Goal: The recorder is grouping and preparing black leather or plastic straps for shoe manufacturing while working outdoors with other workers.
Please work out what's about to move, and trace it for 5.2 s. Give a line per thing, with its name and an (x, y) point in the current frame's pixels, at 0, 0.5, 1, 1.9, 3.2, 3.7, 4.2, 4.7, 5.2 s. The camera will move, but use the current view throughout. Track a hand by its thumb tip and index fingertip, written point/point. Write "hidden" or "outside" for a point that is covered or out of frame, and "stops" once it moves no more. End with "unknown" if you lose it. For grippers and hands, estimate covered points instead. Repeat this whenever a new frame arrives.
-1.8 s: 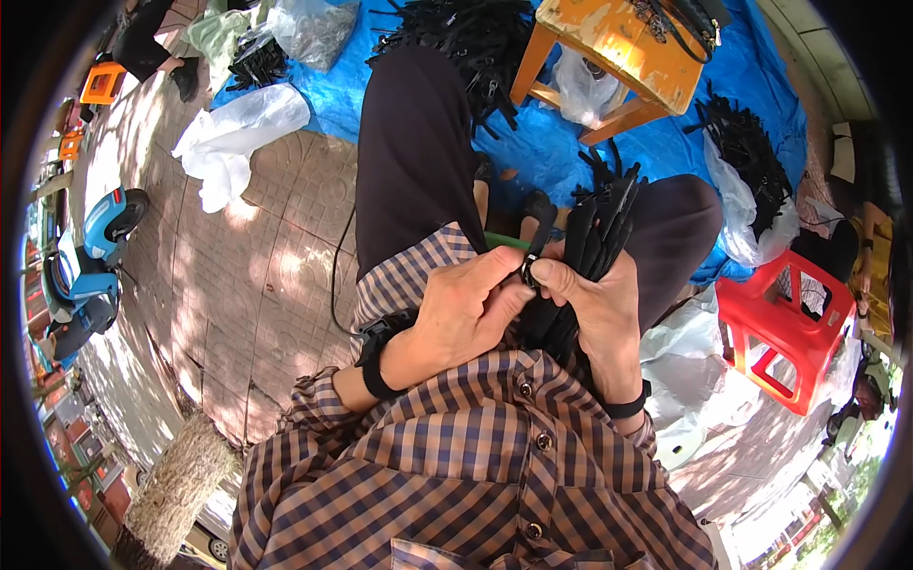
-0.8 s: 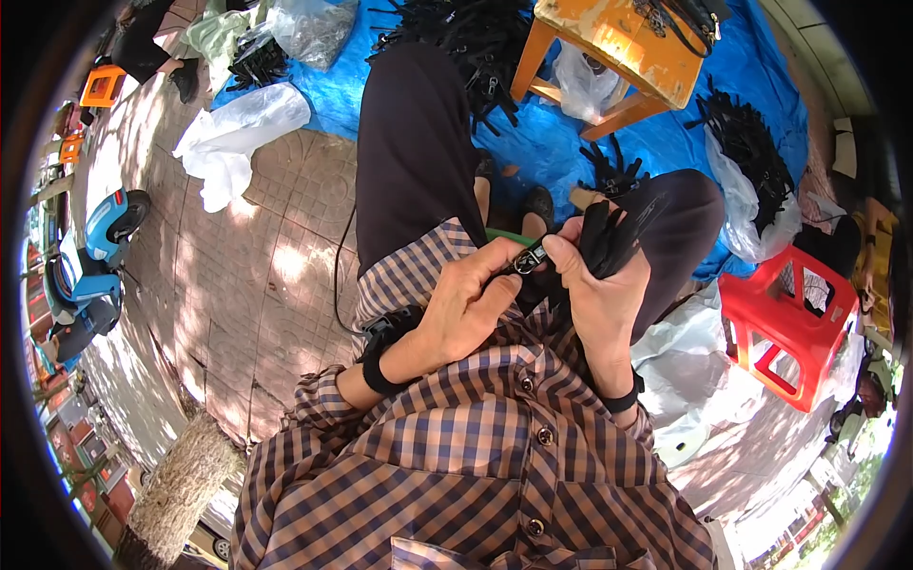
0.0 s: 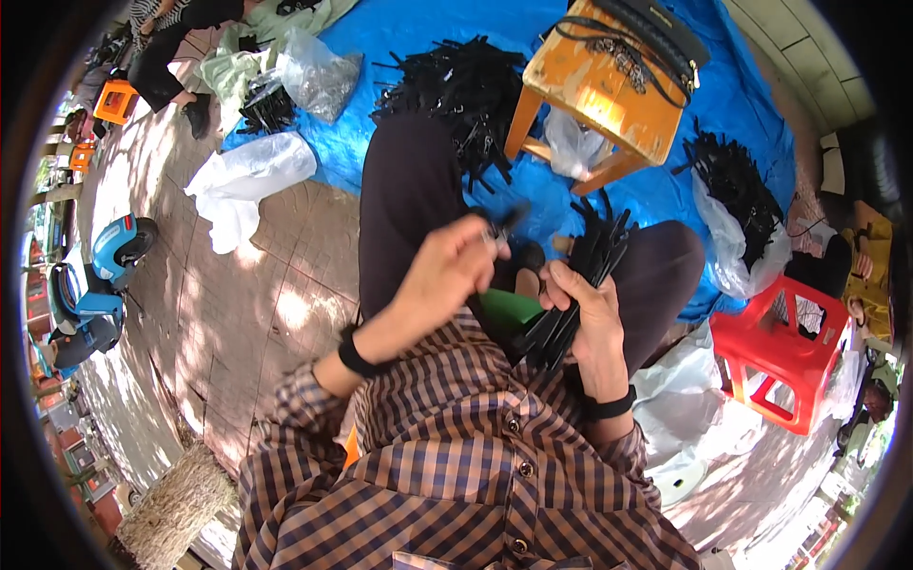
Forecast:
bundle of black straps: (578, 285) (574, 288) (577, 285) (558, 319) (591, 286) (584, 305) (593, 319) stops
single black strap: hidden hidden hidden hidden (505, 279) (500, 313) (513, 315) (481, 338) (523, 309)
small metal buckle: hidden hidden hidden (528, 333) (537, 289) (544, 301) (551, 313) (562, 301) (553, 295)
left hand: (493, 243)/(502, 255) (577, 65)/(580, 60) (629, 94)/(632, 87) (516, 337)/(522, 332) (507, 269)/(510, 262) (514, 310)/(521, 312) (484, 308)/(507, 295) (483, 320)/(515, 306) (495, 317)/(523, 289)
right hand: (558, 266)/(558, 267) (548, 275)/(547, 274) (555, 270)/(553, 265) (546, 299)/(534, 276) (552, 282)/(554, 279) (545, 310)/(555, 306) (567, 304)/(569, 291) (577, 296)/(577, 287) (569, 292)/(569, 287)

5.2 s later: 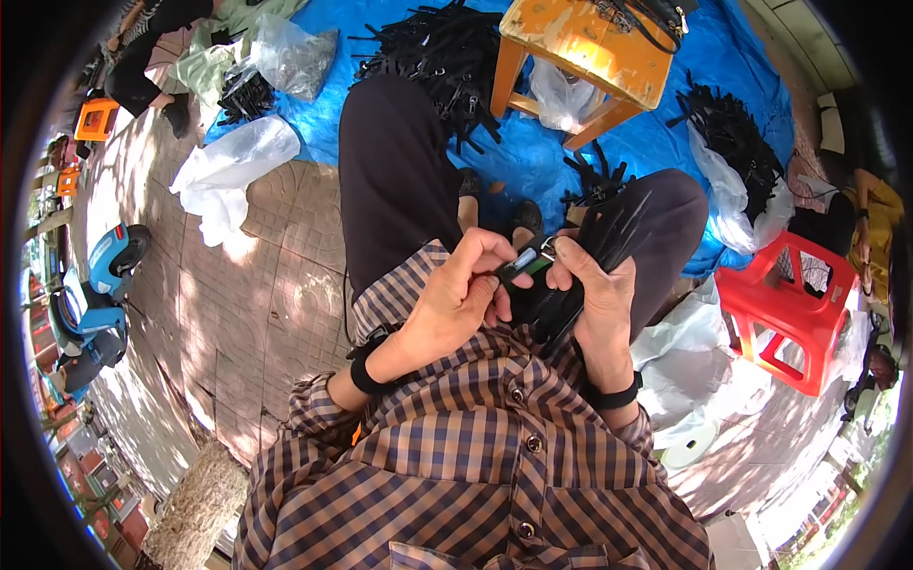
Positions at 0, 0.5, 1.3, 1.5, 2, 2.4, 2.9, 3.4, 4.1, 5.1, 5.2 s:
bundle of black straps: (592, 264) (565, 260) (593, 261) (647, 253) (621, 255) (609, 254) (614, 269) (613, 280) (609, 268) (584, 269) (579, 267)
single black strap: (516, 265) (518, 265) (517, 282) (547, 273) (531, 274) (531, 265) (521, 280) (521, 279) (550, 247) (537, 249) (534, 248)
small metal buckle: (548, 248) (515, 273) (541, 272) (576, 261) (554, 267) (548, 261) (547, 272) (543, 275) (535, 256) (516, 254) (516, 253)
left hand: (487, 276)/(515, 243) (503, 270)/(514, 250) (521, 284)/(513, 277) (505, 287)/(505, 277) (549, 293)/(546, 258) (539, 281)/(540, 251) (546, 285)/(537, 260) (538, 288)/(533, 264) (525, 265)/(527, 241) (514, 264)/(511, 264) (514, 265)/(511, 266)
right hand: (564, 243)/(564, 239) (531, 256)/(536, 248) (557, 247)/(577, 221) (607, 231)/(626, 214) (583, 233)/(603, 202) (568, 240)/(590, 208) (569, 251)/(591, 214) (561, 261)/(593, 226) (593, 235)/(593, 210) (543, 264)/(555, 235) (539, 268)/(551, 236)

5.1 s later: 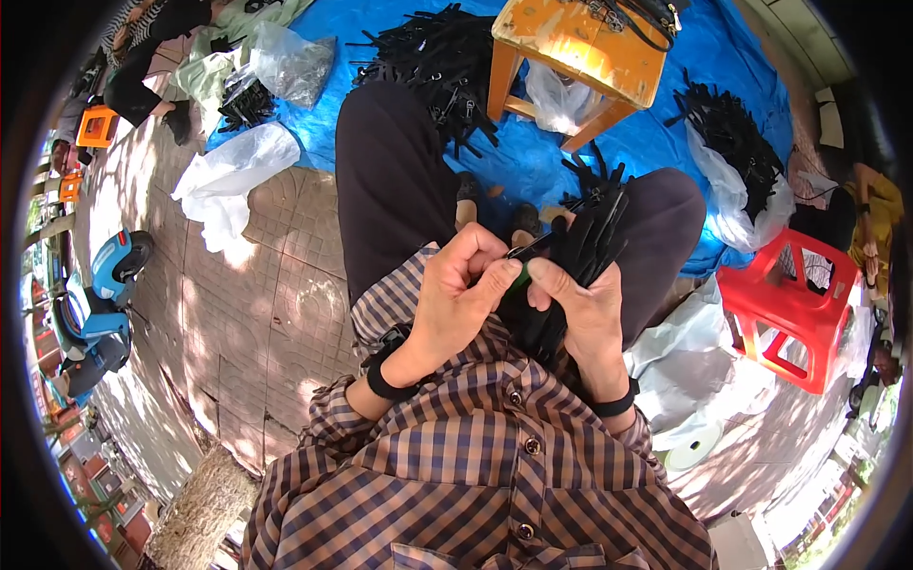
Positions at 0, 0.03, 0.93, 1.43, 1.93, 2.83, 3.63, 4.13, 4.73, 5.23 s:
bundle of black straps: (578, 266) (573, 265) (551, 279) (571, 253) (598, 258) (587, 259) (614, 246) (574, 255) (591, 260) (592, 259)
single black strap: (531, 248) (528, 247) (513, 267) (511, 260) (520, 250) (484, 265) (533, 250) (529, 265) (518, 277) (520, 278)
small metal buckle: (511, 254) (510, 253) hidden hidden hidden (521, 258) (558, 240) (529, 263) (538, 270) (537, 273)
left hand: (509, 263)/(506, 264) (508, 264)/(505, 266) (503, 287)/(507, 266) (490, 261)/(506, 257) (489, 250)/(493, 248) (505, 258)/(503, 246) (502, 262)/(522, 247) (506, 271)/(521, 254) (522, 287)/(533, 264) (522, 283)/(517, 269)
right hand: (537, 262)/(549, 234) (533, 266)/(544, 235) (526, 294)/(547, 255) (539, 243)/(548, 223) (564, 247)/(571, 212) (562, 240)/(552, 236) (575, 235)/(589, 214) (538, 261)/(541, 245) (552, 249)/(567, 219) (550, 253)/(580, 214)

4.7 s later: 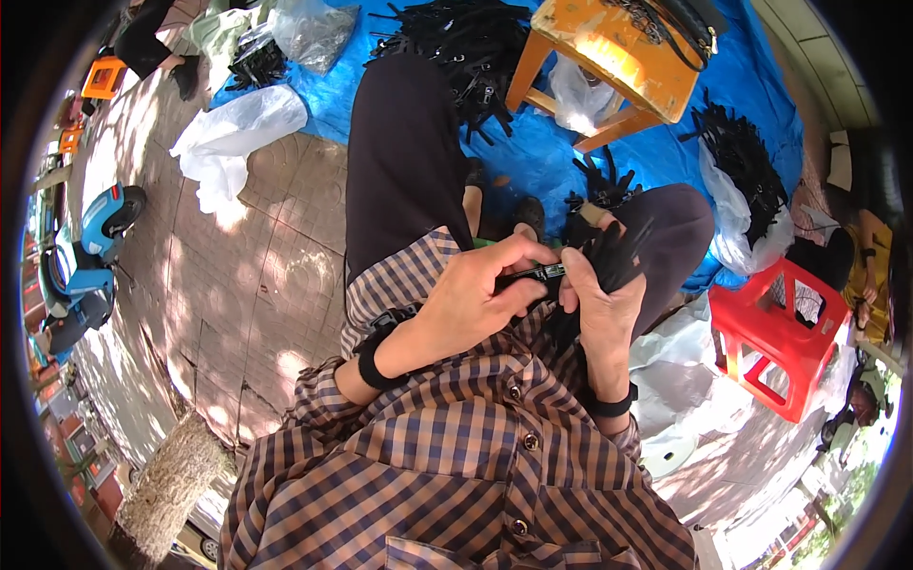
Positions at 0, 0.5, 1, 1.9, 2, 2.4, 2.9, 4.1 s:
bundle of black straps: (605, 268) (607, 267) (606, 268) (596, 268) (588, 269) (584, 266) (593, 261) (593, 266)
single black strap: (529, 275) (532, 277) (524, 278) (543, 273) (529, 289) (518, 310) (533, 270) (532, 273)
small metal buckle: (551, 271) (550, 274) (542, 275) (524, 281) (522, 282) (529, 288) (532, 276) (513, 277)
left hand: (532, 285)/(545, 264) (533, 281)/(531, 267) (534, 284)/(524, 267) (525, 275)/(516, 270) (520, 269)/(520, 272) (523, 270)/(529, 275) (524, 276)/(523, 254) (512, 281)/(515, 269)
right hand: (569, 251)/(585, 222) (566, 256)/(600, 220) (570, 254)/(604, 219) (564, 250)/(586, 217) (558, 254)/(576, 220) (544, 258)/(556, 224) (550, 244)/(565, 233) (544, 250)/(561, 218)

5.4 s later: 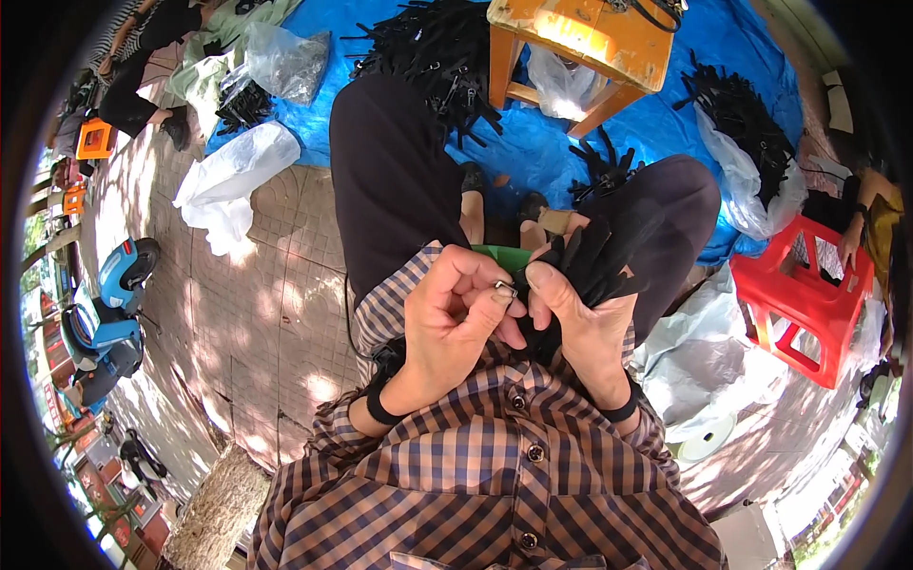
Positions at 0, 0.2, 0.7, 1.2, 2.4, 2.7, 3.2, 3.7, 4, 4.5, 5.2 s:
bundle of black straps: (586, 268) (585, 267) (582, 265) (585, 297) (598, 256) (564, 272) (593, 248) (597, 236) (596, 237) (556, 224) (570, 273)
single black strap: (521, 288) (522, 284) (517, 283) (524, 305) (512, 299) (514, 263) (533, 272) (549, 264) (545, 269) (540, 276) (506, 255)
small metal buckle: (505, 289) (504, 294) (498, 295) (510, 296) (513, 268) (505, 286) (527, 290) (532, 280) (532, 283) (529, 288) (507, 282)
left hand: (501, 288)/(497, 279) (501, 295)/(498, 282) (498, 298)/(495, 288) (506, 298)/(500, 287) (500, 297)/(519, 282) (507, 293)/(503, 272) (514, 313)/(528, 297) (517, 290)/(530, 309) (521, 292)/(539, 306) (523, 294)/(542, 299) (498, 285)/(510, 286)
right hand: (531, 267)/(545, 225) (538, 262)/(543, 223) (538, 259)/(546, 249) (527, 283)/(563, 247) (556, 241)/(559, 229) (526, 255)/(509, 247) (543, 243)/(552, 199) (552, 230)/(569, 194) (542, 230)/(560, 198) (511, 227)/(508, 193) (523, 280)/(533, 275)

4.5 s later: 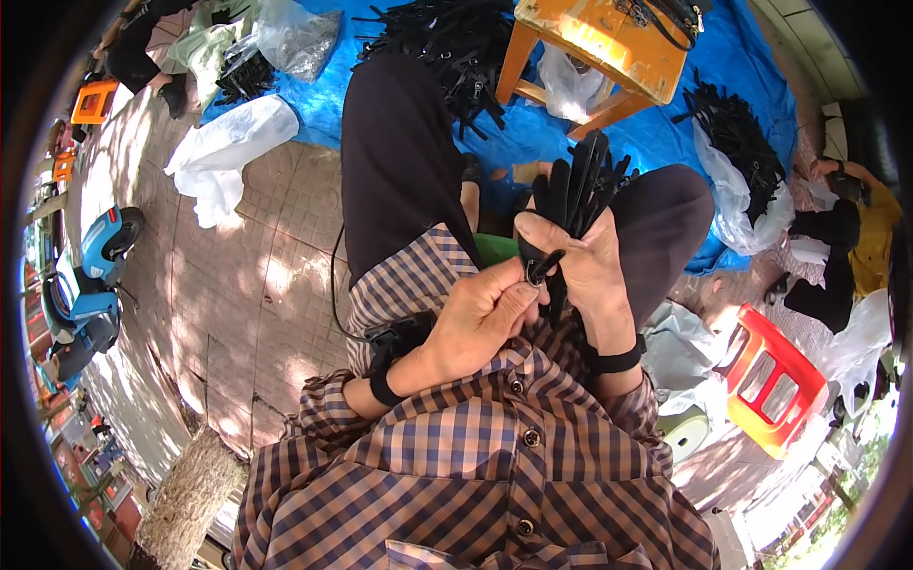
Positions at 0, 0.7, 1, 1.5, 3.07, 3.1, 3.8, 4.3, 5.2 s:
bundle of black straps: (571, 214) (582, 261) (584, 259) (587, 252) (566, 218) (572, 218) (622, 178) (730, 182) (590, 236)
single black strap: (546, 264) (519, 239) (531, 239) (541, 245) (513, 237) (516, 233) hidden hidden hidden
small metal buckle: (535, 275) (517, 266) (519, 267) (529, 272) (509, 245) (510, 245) hidden hidden hidden
left hand: (531, 280)/(546, 287) (507, 269)/(517, 271) (510, 266)/(518, 260) (527, 285)/(528, 264) (507, 258)/(529, 258) (507, 258)/(530, 257) (411, 25)/(409, 13) (525, 120)/(536, 113) (545, 248)/(532, 239)
right hand: (528, 212)/(527, 180) (538, 264)/(545, 261) (528, 271)/(540, 246) (537, 269)/(551, 234) (532, 210)/(542, 190) (532, 208)/(542, 190) (658, 139)/(637, 128) (761, 191)/(754, 176) (595, 207)/(582, 191)

